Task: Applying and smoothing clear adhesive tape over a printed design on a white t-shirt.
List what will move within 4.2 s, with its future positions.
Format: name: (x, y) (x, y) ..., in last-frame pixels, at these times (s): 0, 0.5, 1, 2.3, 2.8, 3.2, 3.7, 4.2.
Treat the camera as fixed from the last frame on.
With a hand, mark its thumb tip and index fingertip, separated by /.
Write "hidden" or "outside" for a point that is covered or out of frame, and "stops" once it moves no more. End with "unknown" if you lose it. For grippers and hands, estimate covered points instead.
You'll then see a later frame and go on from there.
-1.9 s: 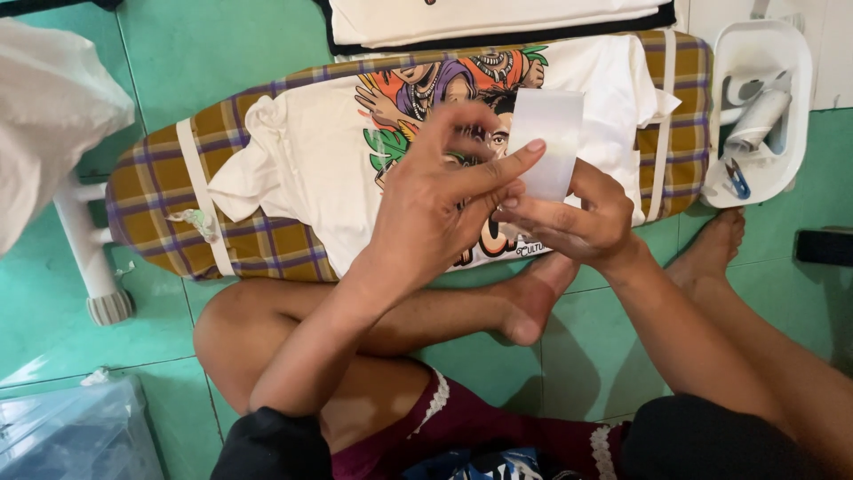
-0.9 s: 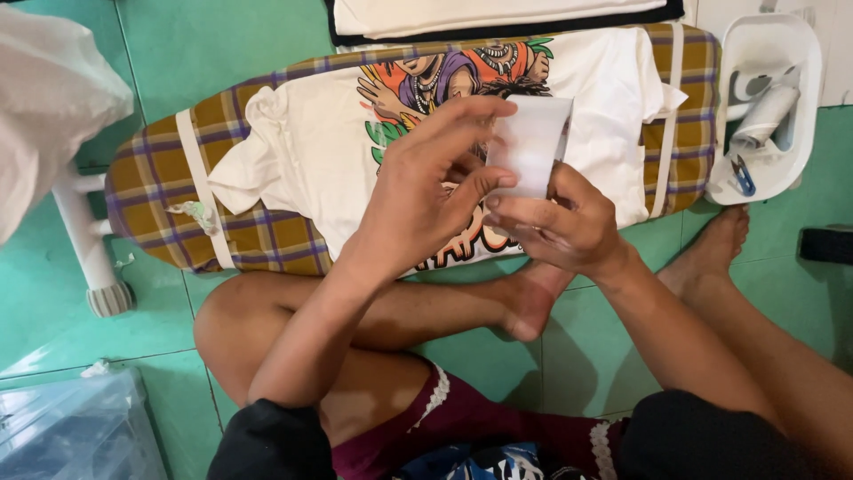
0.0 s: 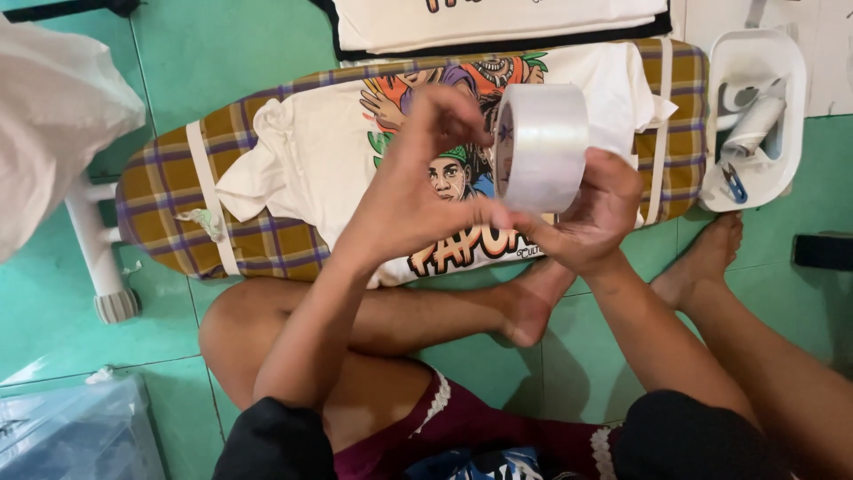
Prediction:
roll of clear tape: (541, 147) (510, 95) (515, 100) (509, 97) stops
left hand: (514, 225)/(484, 137) (505, 169)/(505, 133) (479, 168)/(509, 150) (469, 157)/(506, 142) (462, 165)/(508, 138) (466, 159)/(506, 135) (463, 158)/(506, 136) (473, 161)/(505, 131)
right hand: (510, 224)/(595, 162) (585, 161)/(640, 55) (570, 108)/(566, 60) (548, 132)/(549, 48) (542, 135)/(549, 51) (540, 136)/(542, 47) (543, 130)/(545, 45) (549, 130)/(547, 44)

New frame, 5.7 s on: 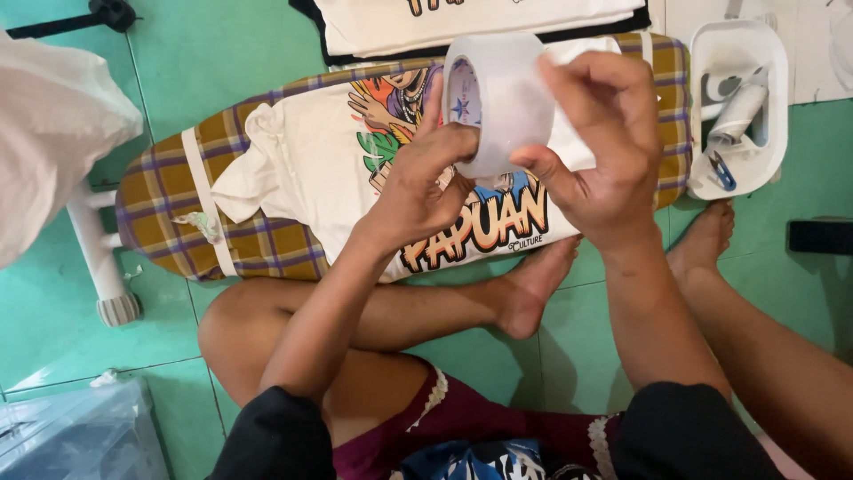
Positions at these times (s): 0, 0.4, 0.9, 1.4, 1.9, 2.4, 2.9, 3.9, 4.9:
roll of clear tape: (498, 104) (516, 116) (518, 116) (502, 107) (510, 113) (515, 116) (505, 104) (494, 98) (497, 100)
left hand: (462, 161)/(486, 148) (476, 180)/(499, 169) (486, 175)/(499, 158) (469, 163)/(495, 147) (481, 168)/(499, 146) (477, 174)/(499, 152) (460, 166)/(486, 162) (456, 152)/(484, 151) (455, 157)/(490, 142)
right hand: (521, 152)/(537, 72) (537, 177)/(537, 105) (530, 177)/(526, 127) (519, 155)/(536, 118) (525, 157)/(536, 114) (528, 163)/(555, 134) (531, 125)/(538, 40) (528, 137)/(522, 33) (531, 121)/(518, 46)

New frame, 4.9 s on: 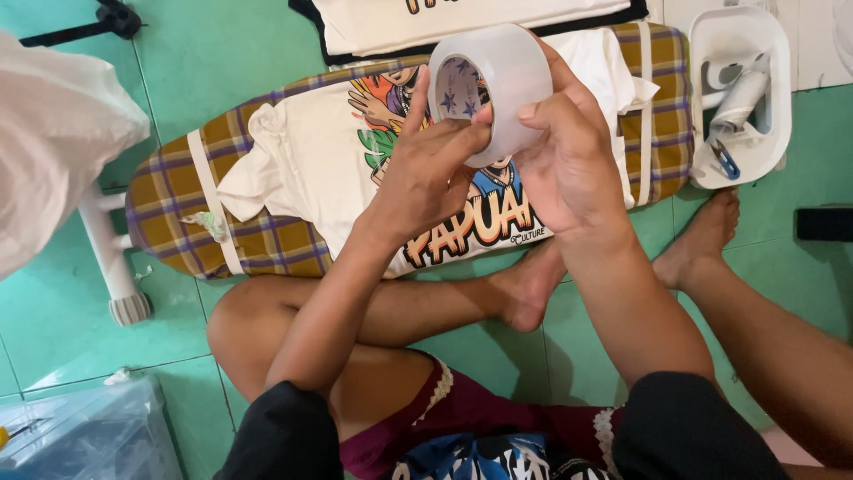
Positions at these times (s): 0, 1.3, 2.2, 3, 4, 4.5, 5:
roll of clear tape: (490, 93) (484, 91) (488, 100) (491, 99) (475, 120) (476, 149) (463, 180)
left hand: (452, 152)/(485, 135) (476, 152)/(477, 116) (466, 160)/(493, 125) (497, 157)/(490, 106) (482, 137)/(452, 98) (490, 143)/(478, 105) (485, 157)/(495, 142)
right hand: (523, 112)/(509, 39) (525, 103)/(550, 24) (536, 84)/(536, 100) (495, 148)/(504, 56) (487, 79)/(490, 79) (485, 65)/(487, 72) (458, 86)/(456, 86)

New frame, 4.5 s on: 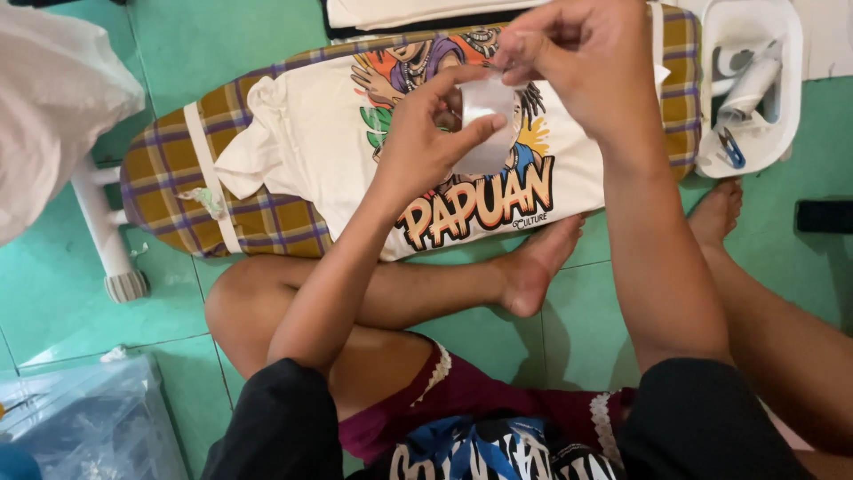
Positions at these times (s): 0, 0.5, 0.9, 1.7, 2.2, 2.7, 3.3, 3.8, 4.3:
roll of clear tape: (485, 127) (471, 158) (454, 149) (435, 119) (440, 130) (456, 153) (479, 140) stops
strip of clear tape: hidden hidden hidden (381, 54) (366, 57) (371, 87) (379, 77) (378, 84) (393, 62)
left hand: (500, 120)/(489, 80) (494, 134)/(505, 119) (479, 99)/(484, 105) (407, 46)/(419, 39) (374, 33)/(391, 33) (354, 33)/(369, 32) (343, 42)/(331, 19) (343, 48)/(335, 36) (363, 46)/(364, 37)
right hand: (499, 36)/(500, 44) (470, 58)/(468, 58) (477, 74)/(536, 6) (452, 156)/(468, 142) (444, 134)/(455, 136) (437, 151)/(450, 139) (464, 165)/(469, 108) (469, 159)/(468, 106) (472, 170)/(474, 133)

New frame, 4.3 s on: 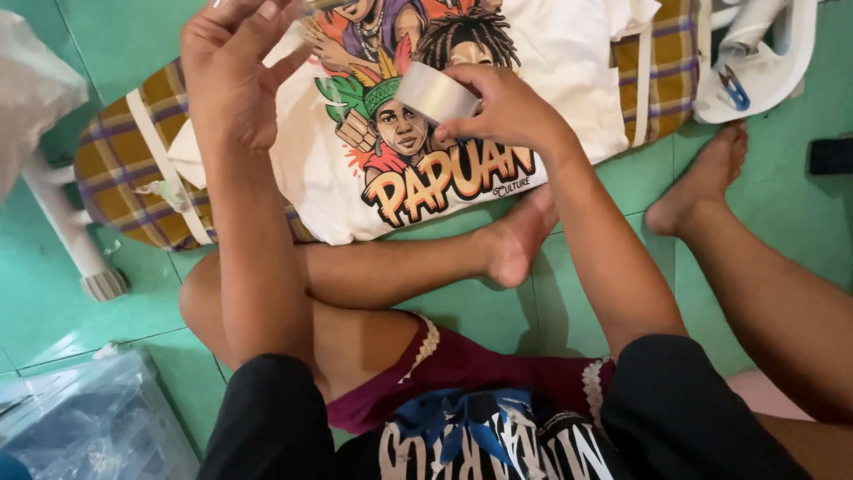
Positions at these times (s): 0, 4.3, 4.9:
roll of clear tape: (437, 97) (609, 42) outside
blue thread snips: (733, 88) (700, 49) (723, 2)
strip of clear tape: (320, 24) (315, 65) (358, 49)
left hand: (280, 8)/outside (296, 26)/outside (355, 68)/(353, 21)
right hand: (434, 138)/(435, 96) (630, 67)/(690, 46) (697, 7)/(714, 6)

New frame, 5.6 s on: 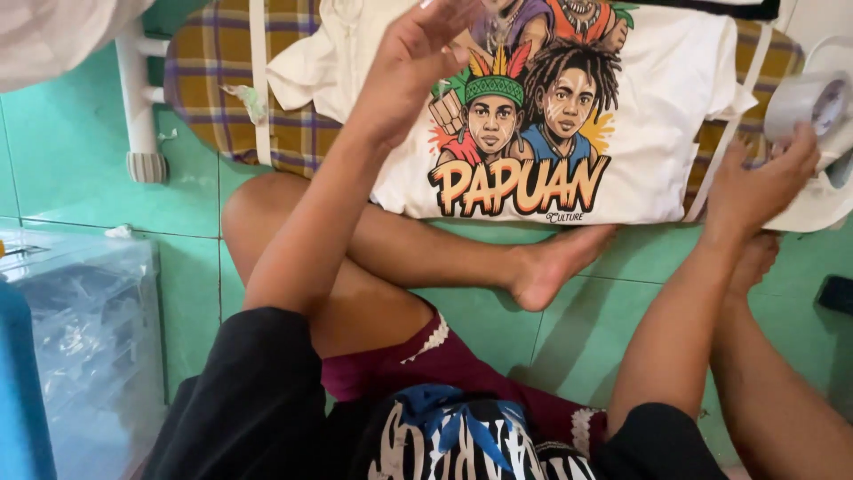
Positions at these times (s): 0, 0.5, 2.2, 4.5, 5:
blue thread snips: (740, 166) (719, 173) stops
strip of clear tape: (496, 21) (475, 10) (477, 126) (447, 79) (444, 73)
left hand: (477, 54)/outside (487, 85)/outside (429, 130)/(431, 24) (441, 133)/(418, 34) (441, 135)/(418, 37)
right hand: (736, 137)/(792, 120) (512, 25)/(520, 14) (482, 110)/(486, 108) (450, 50)/(472, 48) (449, 53)/(460, 52)

